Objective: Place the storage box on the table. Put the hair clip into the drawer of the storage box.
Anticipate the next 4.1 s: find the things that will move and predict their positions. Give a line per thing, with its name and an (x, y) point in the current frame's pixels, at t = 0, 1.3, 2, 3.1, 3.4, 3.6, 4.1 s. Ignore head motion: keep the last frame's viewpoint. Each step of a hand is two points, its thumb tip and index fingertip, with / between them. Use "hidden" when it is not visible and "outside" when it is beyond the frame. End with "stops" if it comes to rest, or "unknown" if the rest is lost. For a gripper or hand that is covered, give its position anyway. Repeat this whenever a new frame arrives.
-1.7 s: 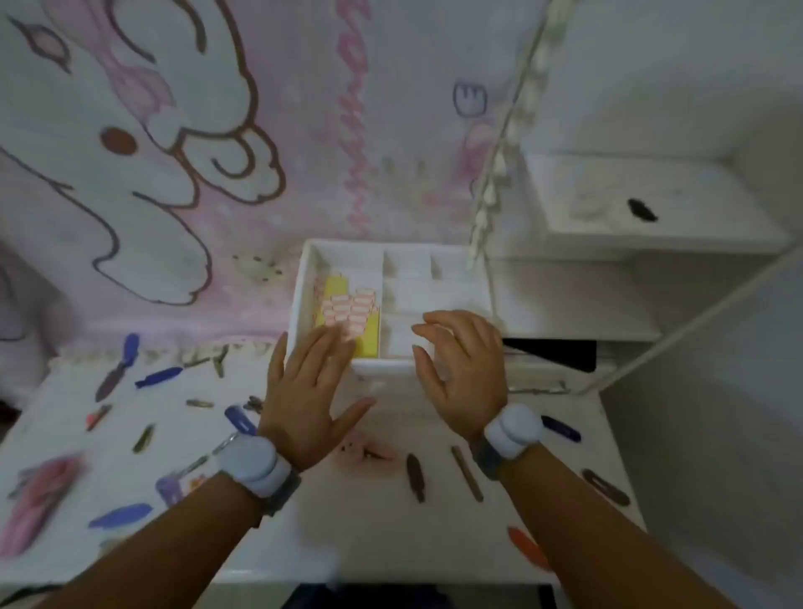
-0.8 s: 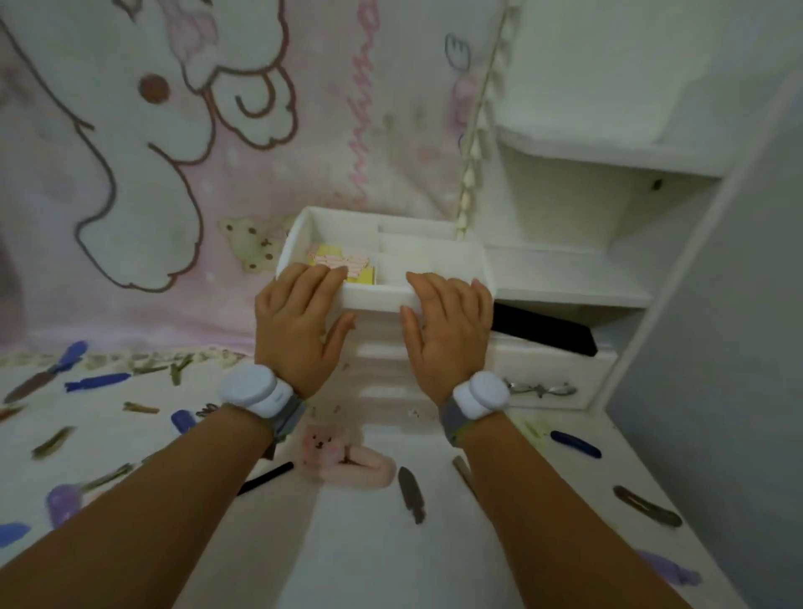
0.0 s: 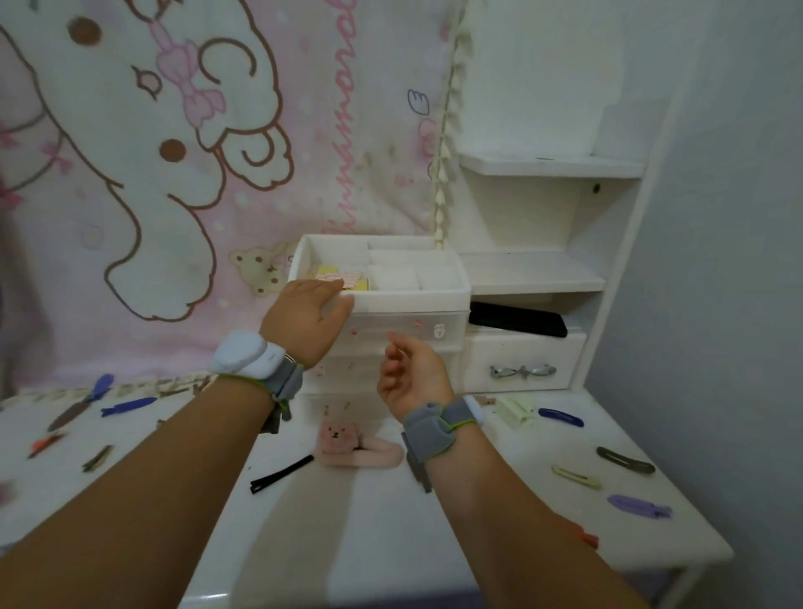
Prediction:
translucent drawer with stickers: (391, 333) (409, 376) (384, 375) (385, 330) stops
translucent drawer with stickers: (361, 373) hidden hidden (375, 401) (381, 421) stops
pale green claw clip: (512, 411) (505, 350) (391, 363) hidden hidden hidden hidden
pink plush bear clip: (356, 446) (356, 446) (356, 446) (356, 446) (356, 446) (356, 446) (292, 462)
left hand: (350, 298)/(340, 279) (384, 327)/(330, 275) (336, 309)/(334, 282) (326, 323)/(337, 267) (326, 324)/(334, 267) (321, 333)/(338, 273) (13, 524)/outside
right hand: (385, 337)/(391, 345) (500, 359)/(509, 338) (384, 386)/(380, 313) (361, 428)/(360, 429) (371, 467)/(355, 461) (339, 500)/(354, 454) (307, 495)/(264, 450)

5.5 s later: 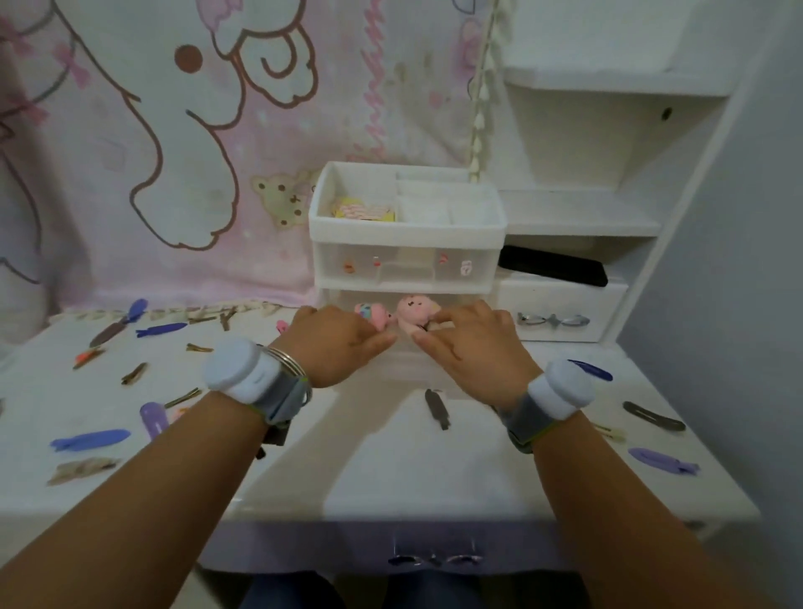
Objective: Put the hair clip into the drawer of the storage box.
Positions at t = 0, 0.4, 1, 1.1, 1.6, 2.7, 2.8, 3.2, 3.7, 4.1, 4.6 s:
translucent drawer with stickers: (401, 352) (395, 349) (401, 308) stops
translucent drawer with stickers: hidden hidden (388, 342) (390, 345) (400, 362) (397, 388) stops
dark gray flat clip: (437, 408) (437, 408) hidden hidden hidden hidden hidden (437, 407) (513, 426) (602, 463) (590, 464)
lavender flat clip: (664, 462) (664, 462) (664, 462) (664, 462) (664, 462) (664, 462) (664, 462) (664, 462) (652, 460) (643, 459) (633, 454)
left hand: (391, 330)/(365, 356) (357, 257)/(350, 197) (368, 312)/(352, 206) (360, 312)/(352, 209) (359, 307)/(349, 208) (469, 423)/(435, 423) (464, 418)/(432, 422) (432, 417)/(431, 401) (521, 445)/(505, 473) (618, 497)/(591, 514) (591, 488)/(574, 499)
right hand: (415, 334)/(418, 343) (416, 353)/(425, 313) (399, 333)/(407, 338) (390, 343)/(396, 357) (374, 383)/(392, 392) (507, 413)/(501, 402) (505, 411)/(501, 398) (509, 410)/(503, 396) (622, 392)/(610, 371) (655, 463)/(652, 448) (655, 457)/(650, 452)

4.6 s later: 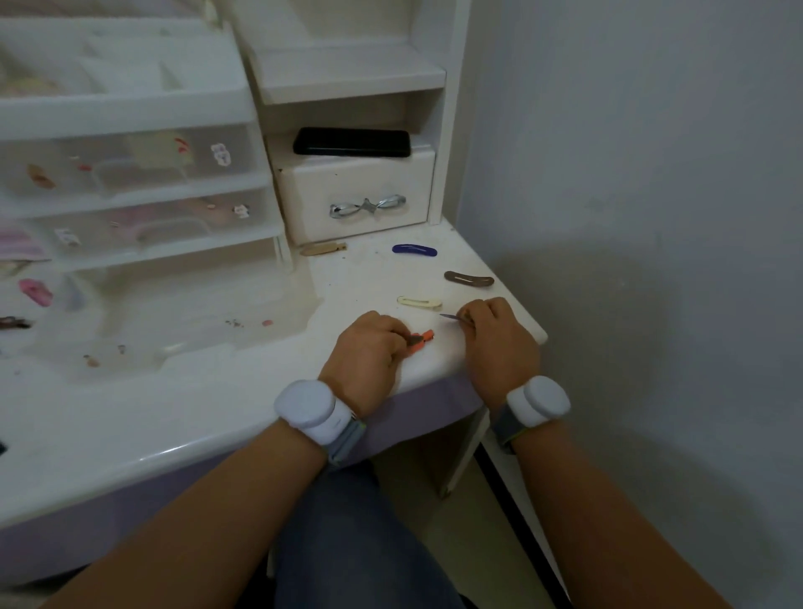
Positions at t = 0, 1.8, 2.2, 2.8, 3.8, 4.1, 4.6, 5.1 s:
dark gray flat clip: (413, 339) (136, 329) (136, 329) (136, 329) (136, 329) (136, 329) hidden hidden
orange flat clip: (418, 343) (137, 313) stops
lavender flat clip: (452, 318) (204, 320) stops
cream slotted clip: (420, 303) (420, 303) (432, 292) (456, 273) (475, 254) (454, 253) (343, 278) (215, 306)
brown slotted clip: (468, 279) (450, 275) (439, 291) hidden hidden (450, 249) (354, 266) (249, 286)
navy slotted clip: (414, 250) (414, 250) (414, 250) (426, 253) (418, 283) (384, 251) (178, 296) (180, 292)
left hand: (411, 360)/(396, 375) (365, 243)/(370, 232) (338, 259)/(331, 275) (417, 245)/(405, 227) (419, 294)/(399, 291) (370, 251)/(359, 264) (151, 292)/(143, 255) outside
right hand: (465, 315)/(464, 312) (394, 308)/(413, 279) (421, 292)/(422, 290) (459, 282)/(460, 254) (479, 250)/(471, 257) (448, 248)/(438, 255) (220, 258)/(218, 256) outside

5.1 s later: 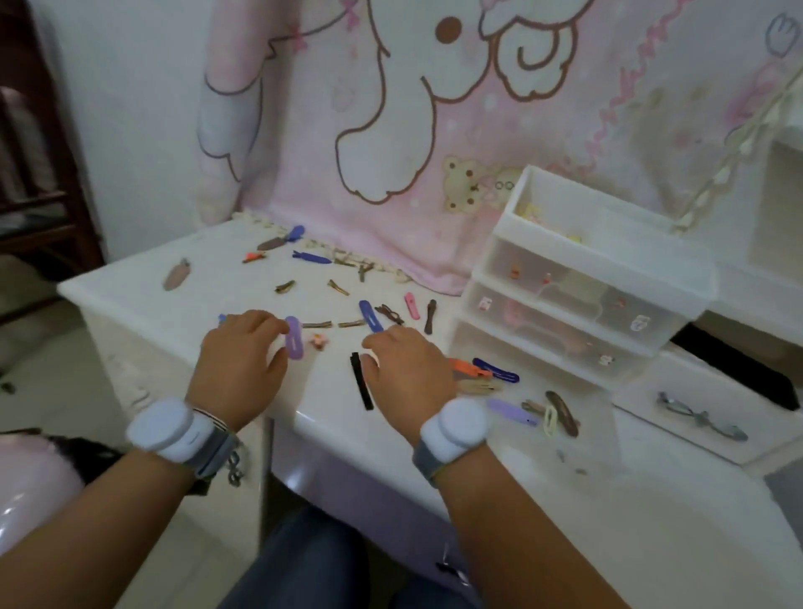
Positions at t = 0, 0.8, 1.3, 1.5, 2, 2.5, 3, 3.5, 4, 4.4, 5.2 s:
periwinkle flat clip: (258, 326) (246, 320) (264, 291) (424, 299) (494, 399) (494, 399) (494, 399) (494, 399) (494, 399) hidden hidden
wide purple snap clip: (294, 337) (294, 329) (345, 284) (468, 308) (515, 359) (560, 409) stops
long black clip: (361, 380) (355, 325) (352, 288) (483, 311) (562, 426) stops
taupe flat clip: (177, 274) (177, 274) (177, 274) (177, 274) (177, 274) (197, 275) (218, 275) (282, 285) (362, 296) (442, 308) hidden
left hand: (280, 351)/(282, 339) (242, 326)/(217, 339) (258, 285)/(244, 308) (415, 289)/(400, 303) (488, 352)/(481, 335) (238, 298)/(224, 262) (209, 291)/(212, 296) (292, 265)/(252, 266) (289, 293)/(274, 304) (442, 308)/(415, 332) (323, 293)/(330, 275)
right hand: (372, 349)/(372, 351) (283, 322)/(306, 314) (356, 289)/(341, 284) (477, 302)/(473, 294) (556, 370)/(552, 365) (323, 324)/(329, 300) (317, 359)/(303, 359) (339, 326)/(325, 321) (346, 312)/(333, 315) (488, 329)/(483, 345) (409, 291)/(408, 299)

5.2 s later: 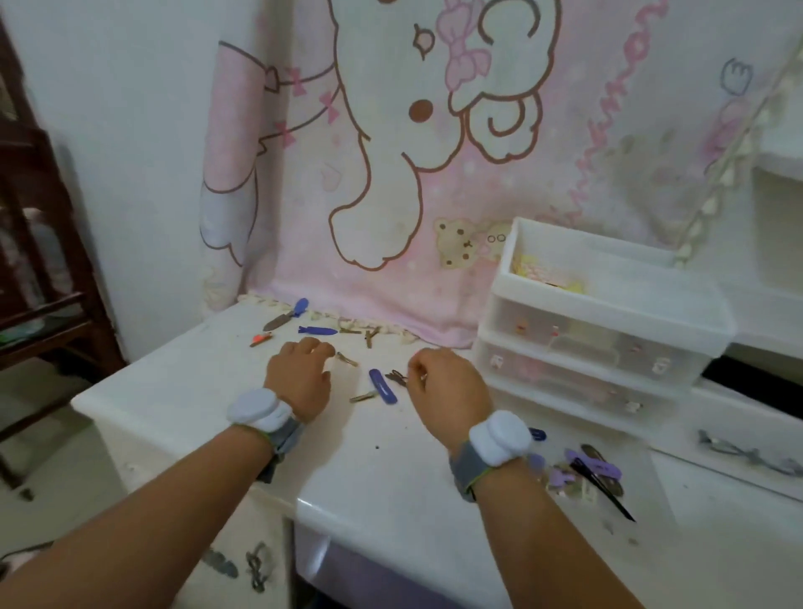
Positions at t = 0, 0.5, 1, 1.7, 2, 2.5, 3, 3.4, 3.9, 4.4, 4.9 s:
wide blue snap clip: (383, 385) (356, 386) (358, 401) (359, 395) (376, 386) (406, 369) (439, 351) (493, 394) (562, 448) stops
small gold clip: (346, 359) (346, 359) (345, 358) (326, 373) (304, 368) (317, 395) (372, 372) hidden hidden hidden hidden
left hand: (327, 369)/(332, 349) (283, 349)/(273, 340) (334, 358)/(340, 348) (318, 364)/(317, 364) (298, 367)/(294, 370) (311, 394)/(306, 398) (369, 370)/(367, 371) (511, 423)/(515, 411) (312, 363)/(312, 344) (327, 342)/(308, 303) (314, 324)/(305, 329)
right hand: (412, 360)/(412, 368) (330, 454)/(344, 442) (369, 408)/(361, 401) (366, 391)/(372, 390) (361, 403)/(360, 399) (351, 403)/(378, 400) (446, 359)/(447, 373) (555, 433)/(563, 423) (394, 363)/(401, 335) (359, 375)/(391, 352) (369, 367)/(391, 348)

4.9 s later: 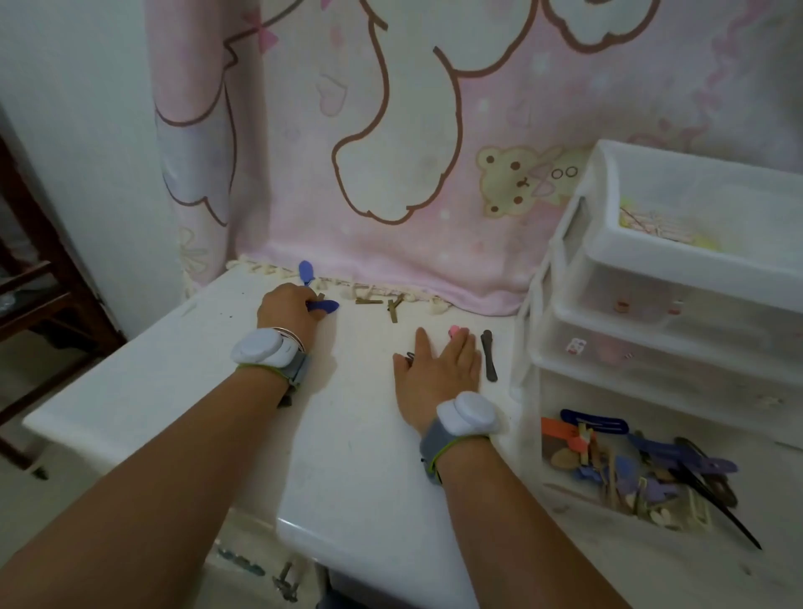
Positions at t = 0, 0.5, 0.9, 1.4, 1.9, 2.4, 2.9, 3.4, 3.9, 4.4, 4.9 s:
blue fish-shaped clip: (322, 305) (300, 333) (297, 375) (335, 371) (607, 439) stops
pink snap clip: (455, 333) (418, 348) (386, 361) (438, 364) (680, 431) (691, 467) (691, 467) (691, 467) hidden hidden hidden
slim dark clip: (489, 355) (489, 355) (489, 355) (489, 355) (489, 355) (489, 355) (452, 337) hidden hidden hidden hidden
blue rounded flat clip: (306, 272) (306, 272) (306, 272) (306, 272) (306, 272) (306, 272) (302, 270) (310, 278) (305, 279) (322, 266) (359, 329)
small bronze clip: (394, 308) (394, 308) (394, 308) (394, 308) (394, 308) (394, 308) (394, 308) (394, 308) (393, 310) (409, 298) (425, 285)
left hand: (327, 300)/(316, 306) (294, 335)/(295, 332) (299, 381)/(298, 378) (339, 381)/(339, 375) (629, 428)/(640, 385) (370, 325)/(364, 293) (329, 294)/(319, 259) (300, 285)/(313, 279) (291, 292)/(297, 276) (309, 232)/(303, 265) (363, 300)/(359, 297)
right hand: (402, 354)/(426, 326) (405, 373)/(394, 347) (399, 370)/(395, 378) (457, 365)/(449, 357) (712, 443)/(706, 430) (451, 362)/(454, 320) (444, 358)/(437, 345) (424, 331)/(419, 322) (379, 306)/(407, 298) (410, 287)/(407, 288) (441, 270)/(437, 282)

